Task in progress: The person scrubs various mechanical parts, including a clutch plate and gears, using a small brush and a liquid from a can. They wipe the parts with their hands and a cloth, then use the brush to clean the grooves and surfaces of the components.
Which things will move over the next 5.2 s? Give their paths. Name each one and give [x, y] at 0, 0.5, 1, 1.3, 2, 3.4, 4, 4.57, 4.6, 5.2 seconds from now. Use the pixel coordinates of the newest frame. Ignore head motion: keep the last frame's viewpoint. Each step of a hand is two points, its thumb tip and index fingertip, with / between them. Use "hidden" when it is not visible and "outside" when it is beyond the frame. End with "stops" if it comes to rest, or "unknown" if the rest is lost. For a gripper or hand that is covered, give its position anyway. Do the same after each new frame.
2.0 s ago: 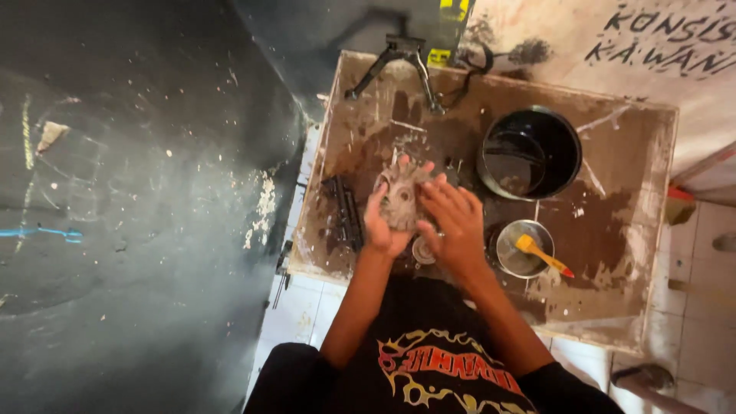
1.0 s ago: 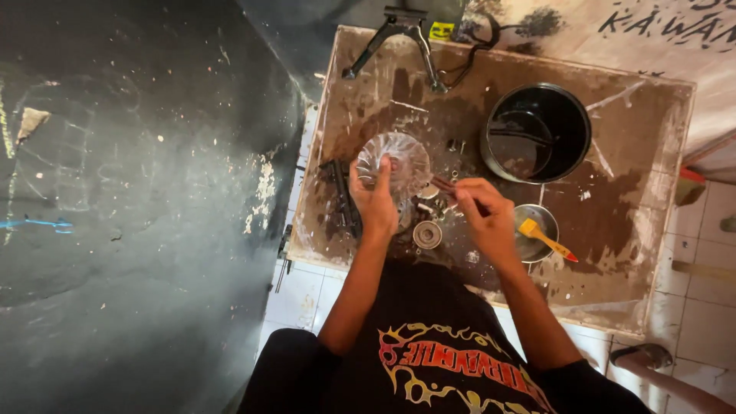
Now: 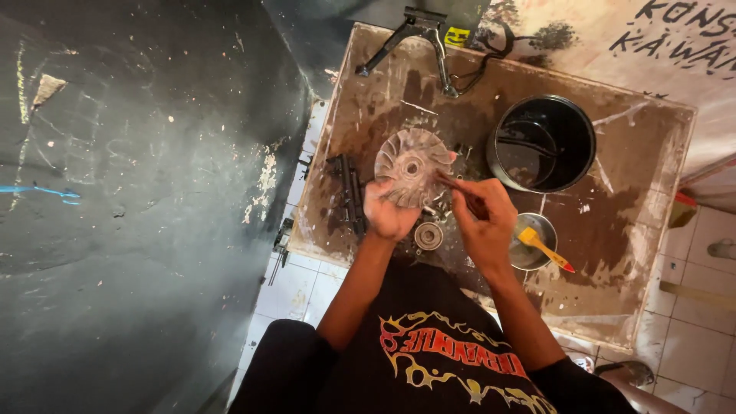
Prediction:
finned silver pulley disc: [413, 168] [416, 172] [405, 167] [403, 173] [419, 179] [437, 191] [443, 198] [445, 203] [444, 202] [446, 207]
folded reddish-brown abrasive sheet: [455, 185] [446, 188] [437, 183] [440, 193] [467, 197] [481, 206] [470, 210] [468, 212] [468, 212] [475, 208]
left hand: [389, 178]/[429, 141] [387, 182]/[407, 130] [374, 175]/[391, 123] [373, 183]/[387, 133] [385, 178]/[407, 132] [407, 176]/[447, 151] [412, 181]/[454, 160] [414, 183]/[457, 166] [411, 182]/[455, 165] [417, 187]/[464, 175]
right hand: [456, 195]/[459, 183] [445, 196]/[448, 192] [442, 203]/[445, 198] [448, 204]/[447, 197] [475, 214]/[476, 203] [492, 217]/[489, 207] [481, 223]/[476, 213] [478, 223]/[475, 213] [478, 223]/[475, 214] [495, 220]/[488, 210]

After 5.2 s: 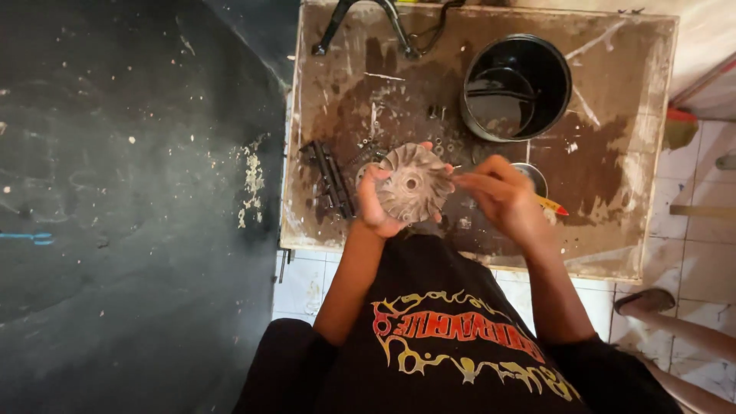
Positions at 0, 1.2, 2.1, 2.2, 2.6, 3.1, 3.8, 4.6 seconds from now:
finned silver pulley disc: [412, 183] [409, 188] [394, 170] [390, 165] [389, 166] [397, 137] [421, 127] [421, 127]
large perforated metal gear: hidden [379, 187] [379, 187] [379, 187] [379, 187] [379, 187] [379, 187] [397, 196]
folded reddish-brown abrasive sheet: [449, 176] [453, 185] [493, 182] [513, 187] [528, 216] [523, 231] hidden hidden
left hand: [384, 165]/[432, 143] [387, 171]/[442, 154] [364, 168]/[415, 143] [364, 164]/[408, 140] [396, 169]/[388, 160] [398, 148]/[391, 147] [385, 229]/[384, 224] [393, 206]/[372, 174]
right hand: [471, 184]/[462, 175] [470, 191]/[459, 183] [507, 189]/[501, 180] [525, 191]/[522, 183] [532, 220]/[532, 213] [520, 240]/[528, 242] [514, 205]/[520, 206] [516, 207]/[512, 209]

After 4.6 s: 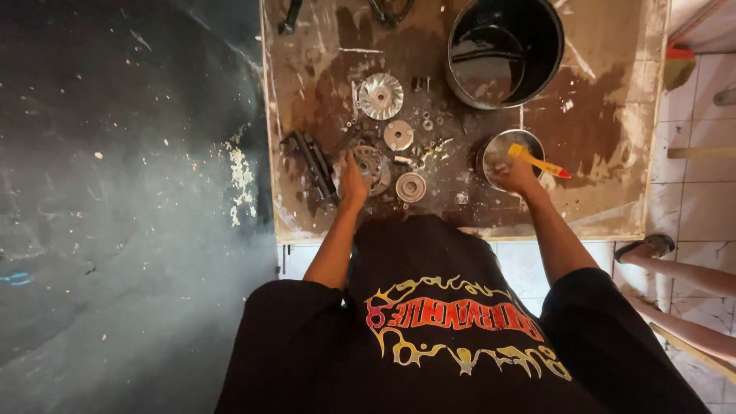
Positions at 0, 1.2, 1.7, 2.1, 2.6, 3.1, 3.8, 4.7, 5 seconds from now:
large perforated metal gear: [367, 170] [351, 186] [371, 198] [375, 197] [431, 197] [512, 175] [483, 194] [449, 204] [451, 205]
left hand: [375, 179]/[348, 148] [348, 178]/[329, 175] [363, 175]/[357, 173] [349, 167]/[357, 162] [365, 145]/[380, 113] [406, 123]/[442, 93] [391, 130]/[432, 95] [372, 136]/[408, 100] [410, 132]/[411, 125]
right hand: [503, 165]/[499, 167] [500, 166]/[502, 169] [501, 151]/[502, 150] [473, 165]/[472, 159] [525, 142]/[521, 126] [476, 150]/[469, 131] [436, 198]/[417, 171] [465, 169]/[456, 141] [446, 150]/[445, 136]

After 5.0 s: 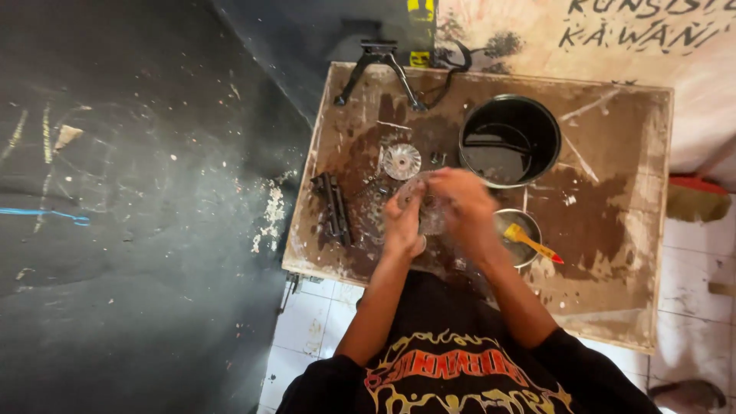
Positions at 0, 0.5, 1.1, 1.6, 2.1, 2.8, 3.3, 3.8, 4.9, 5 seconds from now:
folded reddish-brown abrasive sheet: hidden hidden hidden [426, 228] hidden hidden [457, 208] [468, 195] hidden hidden
left hand: [419, 183]/[423, 182] [403, 182]/[415, 196] [409, 182]/[419, 188] [392, 183]/[404, 193] [395, 194]/[407, 184] [403, 192]/[419, 189] [398, 188]/[404, 180] [383, 191]/[411, 167] [387, 199]/[420, 180] [391, 200]/[421, 181]
right hand: [441, 192]/[439, 180] [431, 213]/[418, 189] [456, 207]/[449, 191] [436, 238]/[430, 213] [473, 207]/[471, 183] [432, 227]/[419, 207] [452, 212]/[445, 204] [469, 199]/[471, 192] [417, 228]/[414, 204] [419, 228]/[415, 202]

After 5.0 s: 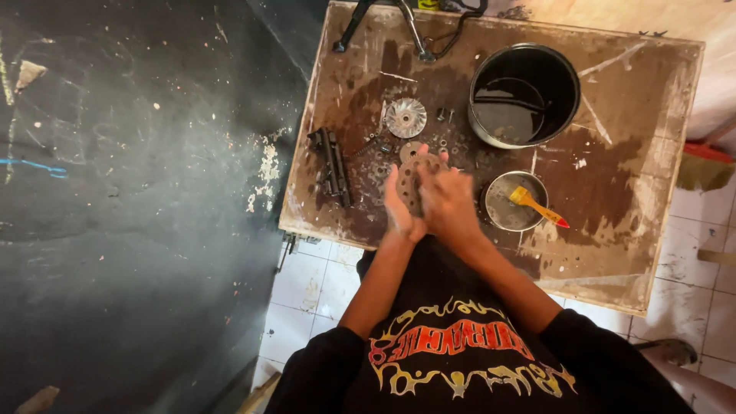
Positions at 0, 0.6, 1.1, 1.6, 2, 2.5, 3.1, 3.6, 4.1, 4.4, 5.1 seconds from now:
large perforated metal gear: [422, 184] [417, 188] [412, 192] [411, 177] [430, 181] [419, 193] [441, 214] [443, 213] [452, 197] stops
folded reddish-brown abrasive sheet: hidden hidden hidden hidden hidden [464, 187] [498, 178] [477, 181] [468, 187] [469, 187] [475, 190]
left hand: [393, 166]/[426, 146] [397, 164]/[440, 149] [386, 169]/[424, 152] [370, 168]/[407, 140] [377, 165]/[430, 141] [386, 165]/[434, 146] [435, 204]/[462, 171] [456, 203]/[460, 177] [459, 188]/[467, 174] [461, 185]/[465, 168] [470, 196]/[467, 183]
right hand: [423, 197]/[420, 169] [419, 180]/[423, 162] [422, 180]/[418, 157] [412, 220]/[398, 203] [408, 223]/[398, 198] [469, 198]/[462, 183] [517, 175]/[491, 165] [478, 191]/[474, 182] [465, 204]/[465, 186] [468, 204]/[466, 176] [476, 203]/[481, 195]

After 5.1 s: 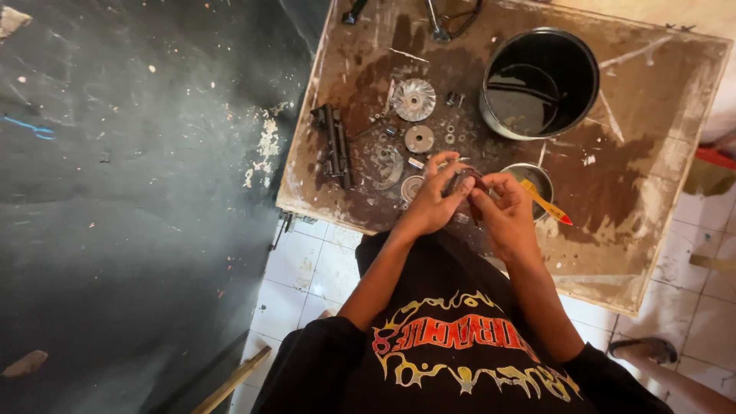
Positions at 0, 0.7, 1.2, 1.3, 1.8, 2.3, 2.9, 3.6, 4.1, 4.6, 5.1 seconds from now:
large perforated metal gear: [453, 186] [445, 191] [445, 180] [448, 181] [453, 188] [454, 192] [462, 184] [465, 186] [458, 184] [456, 186] [446, 173]
folded reddish-brown abrasive sheet: [475, 178] [486, 190] [484, 171] [486, 172] [486, 180] [484, 182] [488, 182] [489, 188] [489, 188] [480, 186] [476, 175]
left hand: [470, 184]/[468, 170] [443, 187]/[459, 168] [451, 185]/[455, 170] [453, 180]/[460, 163] [437, 197]/[468, 165] [444, 195]/[472, 168] [441, 198]/[472, 168] [446, 194]/[475, 174] [439, 193]/[469, 171] [435, 194]/[464, 177] [424, 188]/[456, 163]
right hand: [476, 192]/[481, 183] [494, 183]/[488, 188] [478, 177]/[476, 179] [478, 176]/[478, 176] [481, 184]/[486, 191] [483, 189]/[485, 180] [485, 191]/[491, 194] [487, 196]/[488, 192] [493, 193]/[489, 194] [480, 193]/[482, 197] [474, 187]/[484, 188]

